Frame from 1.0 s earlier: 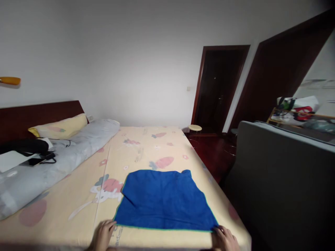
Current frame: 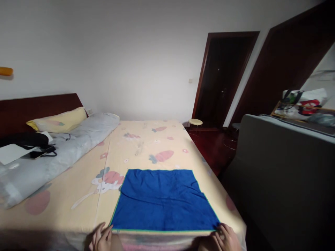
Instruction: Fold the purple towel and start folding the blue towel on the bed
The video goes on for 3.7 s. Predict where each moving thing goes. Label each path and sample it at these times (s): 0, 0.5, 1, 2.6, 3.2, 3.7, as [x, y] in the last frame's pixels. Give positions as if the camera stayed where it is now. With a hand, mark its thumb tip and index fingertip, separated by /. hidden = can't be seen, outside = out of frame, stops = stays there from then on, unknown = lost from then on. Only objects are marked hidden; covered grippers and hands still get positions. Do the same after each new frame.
blue towel with green trim: [163, 199] [163, 200] [163, 200] [161, 187] stops
left hand: [107, 231]/[112, 227] [109, 227]/[114, 219] [158, 201]/[160, 191] [130, 170]/[131, 164] [154, 175]/[154, 169] [142, 171]/[141, 165]
right hand: [213, 230]/[216, 228] [217, 223]/[215, 220] [160, 199]/[157, 190] [192, 167]/[192, 168] [163, 175]/[162, 169] [179, 171]/[182, 166]

